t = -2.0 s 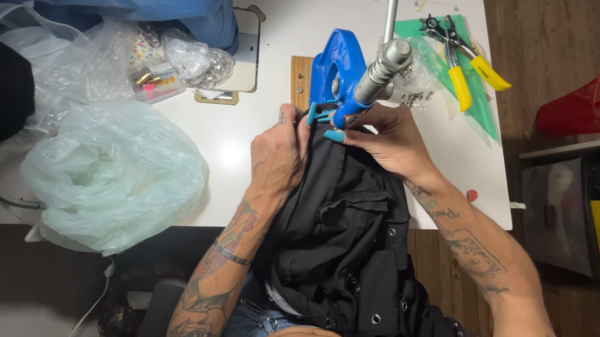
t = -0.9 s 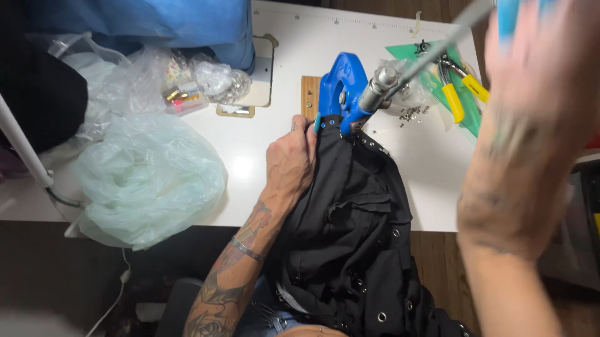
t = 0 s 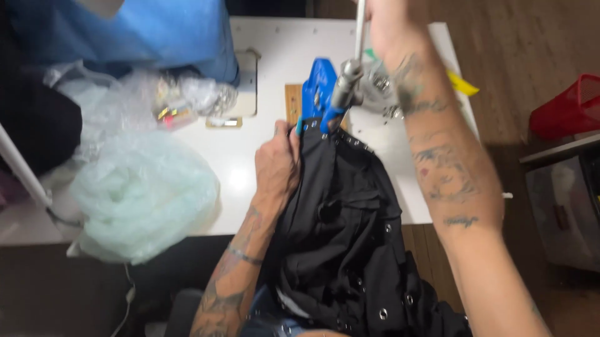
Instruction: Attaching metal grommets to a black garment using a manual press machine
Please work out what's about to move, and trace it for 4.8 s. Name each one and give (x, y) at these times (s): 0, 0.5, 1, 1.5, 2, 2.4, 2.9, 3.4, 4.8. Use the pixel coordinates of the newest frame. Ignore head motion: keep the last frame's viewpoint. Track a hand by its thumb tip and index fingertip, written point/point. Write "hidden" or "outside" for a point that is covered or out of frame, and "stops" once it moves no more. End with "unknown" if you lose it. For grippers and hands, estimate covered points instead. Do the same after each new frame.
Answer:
black garment with grommets: (342, 234) (342, 229) (346, 224) (361, 247) (348, 244) (346, 244) (348, 242) (344, 239) (340, 219)
left hand: (296, 131)/(293, 132) (298, 123)/(295, 126) (290, 127)/(292, 137) (301, 185)/(296, 199) (297, 179)/(295, 194) (296, 179)/(293, 195) (291, 173)/(295, 185) (293, 157)/(289, 170) (283, 112)/(284, 122)
right hand: outside (358, 137)/(362, 136) (362, 128)/(362, 128) (401, 143)/(405, 143) (367, 152)/(379, 149) (321, 137)/(329, 137) (353, 148)/(357, 136) (371, 166)/(380, 156) (354, 98)/(351, 104)

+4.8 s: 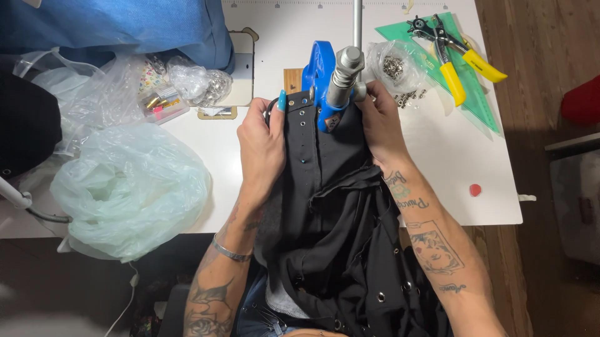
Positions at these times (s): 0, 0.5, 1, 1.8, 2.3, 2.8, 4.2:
left hand: (277, 105)/(279, 116) (280, 104)/(281, 116) (277, 110)/(277, 118) (284, 117)/(275, 120) stops
right hand: (358, 87)/(356, 94) (358, 89)/(359, 99) (352, 99)/(359, 98) (411, 128)/(417, 107) (416, 224)/(417, 203) (429, 227)/(427, 221) (315, 140)/(316, 131)

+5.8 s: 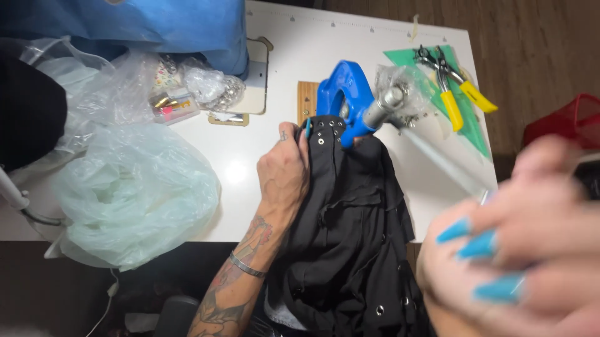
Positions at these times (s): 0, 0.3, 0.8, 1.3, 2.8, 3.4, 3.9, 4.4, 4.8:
black garment with grommets: (349, 234) (349, 240) (351, 254) (358, 254) (364, 281) (364, 281) (367, 283) (362, 278) (358, 282)
metal press lever with blue grip: (473, 185) (468, 207) (393, 33) (401, 43) stops
left hand: (307, 134)/(298, 137) (307, 136)/(298, 138) (310, 139)/(300, 138) (314, 128)/(308, 134) (328, 215)/(323, 214) (328, 215)/(324, 214) (327, 215)/(322, 215) (325, 215)/(319, 214) (323, 218)/(317, 214)
right hand: (559, 260)/(523, 270) (517, 262)/(521, 220) (416, 43)/(418, 28) (385, 141)/(386, 139) (402, 157)/(409, 154) (383, 169)/(391, 137) (411, 151)/(432, 158) (398, 147)/(404, 149) (340, 149)/(345, 150)

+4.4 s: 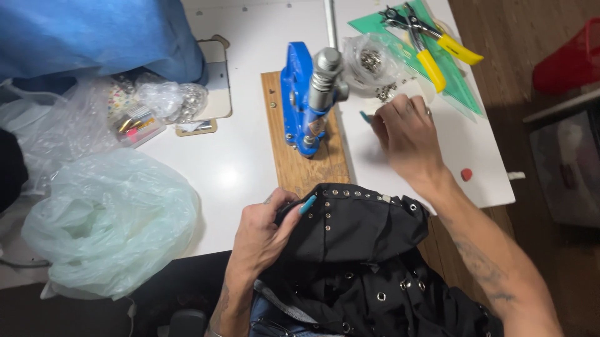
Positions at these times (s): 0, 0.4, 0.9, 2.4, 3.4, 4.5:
black garment with grommets: (354, 264) (350, 269) (341, 285) (345, 261) stops
left hand: (304, 207)/(299, 206) (301, 210)/(296, 207) (297, 213)/(293, 207) (190, 135)/(191, 136) (208, 116)/(205, 116) (332, 196)/(334, 212)
right hand: (374, 120)/(381, 120) (303, 135)/(308, 135) (313, 140)/(319, 138) (356, 142)/(360, 146) (361, 143)/(361, 146) (363, 230)/(378, 202)

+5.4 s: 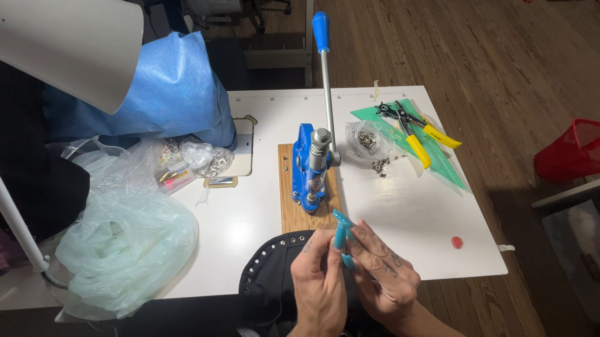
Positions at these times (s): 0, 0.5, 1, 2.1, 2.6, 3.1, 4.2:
small metal grommet: hidden hidden hidden (393, 206) (393, 202) (383, 207) (320, 197)
left hand: (339, 239)/(352, 243) (330, 235)/(353, 236) (318, 253)/(337, 250) (233, 251)/(258, 247) (232, 252)/(257, 248) (233, 251)/(256, 248) (223, 260)/(245, 254)
right hand: (355, 260)/(350, 240) (353, 250)/(351, 234) (393, 235)/(394, 225) (388, 217)/(390, 201) (388, 213)/(390, 199) (380, 220)/(385, 204) (319, 199)/(320, 188)

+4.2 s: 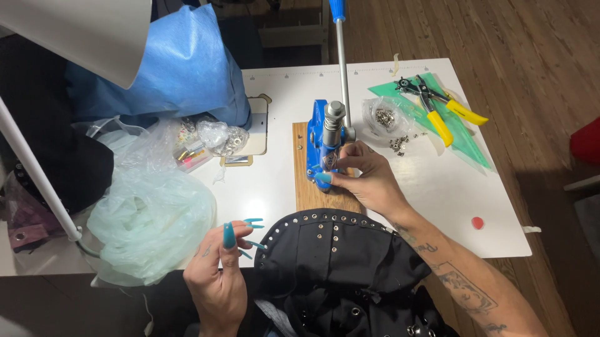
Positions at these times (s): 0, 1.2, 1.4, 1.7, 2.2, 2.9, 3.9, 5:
black garment with grommets: (337, 281) (351, 280) (352, 271) (348, 261) (346, 238) (337, 234) (336, 245) (352, 236)
left hand: (228, 235)/(250, 230) (299, 200)/(299, 213) (292, 189)/(294, 201) (289, 180)/(289, 191) (287, 153)/(282, 165) (286, 155)/(283, 166) (287, 164)/(281, 171) (291, 167)/(281, 170)
right hand: (326, 178)/(327, 167) (371, 201)/(373, 204) (380, 180)/(383, 169) (374, 162)/(381, 154) (370, 133)/(381, 122) (351, 135)/(368, 126) (360, 142)/(369, 130) (428, 180)/(417, 172)

